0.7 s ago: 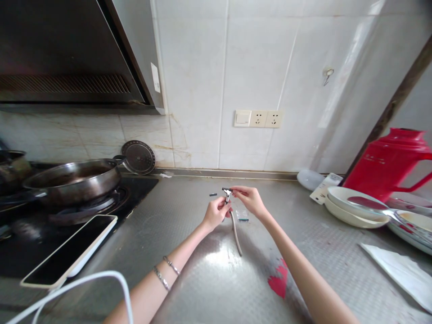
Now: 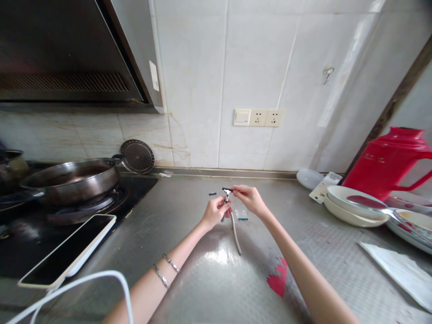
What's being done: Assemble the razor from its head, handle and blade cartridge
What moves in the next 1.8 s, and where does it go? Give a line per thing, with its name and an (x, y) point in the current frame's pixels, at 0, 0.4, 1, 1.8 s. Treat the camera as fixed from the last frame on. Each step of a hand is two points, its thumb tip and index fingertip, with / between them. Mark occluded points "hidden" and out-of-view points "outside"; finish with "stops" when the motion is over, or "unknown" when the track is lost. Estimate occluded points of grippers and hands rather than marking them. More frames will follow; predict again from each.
black and silver razor handle: (225, 202) (226, 202) (218, 200) (224, 221)
black razor blade cartridge: (227, 189) (228, 188) (212, 184) (221, 208)
left hand: (232, 203)/(231, 204) (233, 204)/(231, 204) (224, 195)/(220, 195) (201, 188)/(205, 199)
right hand: (235, 192)/(229, 192) (236, 192)/(229, 191) (228, 203)/(230, 207) (225, 226)/(229, 235)

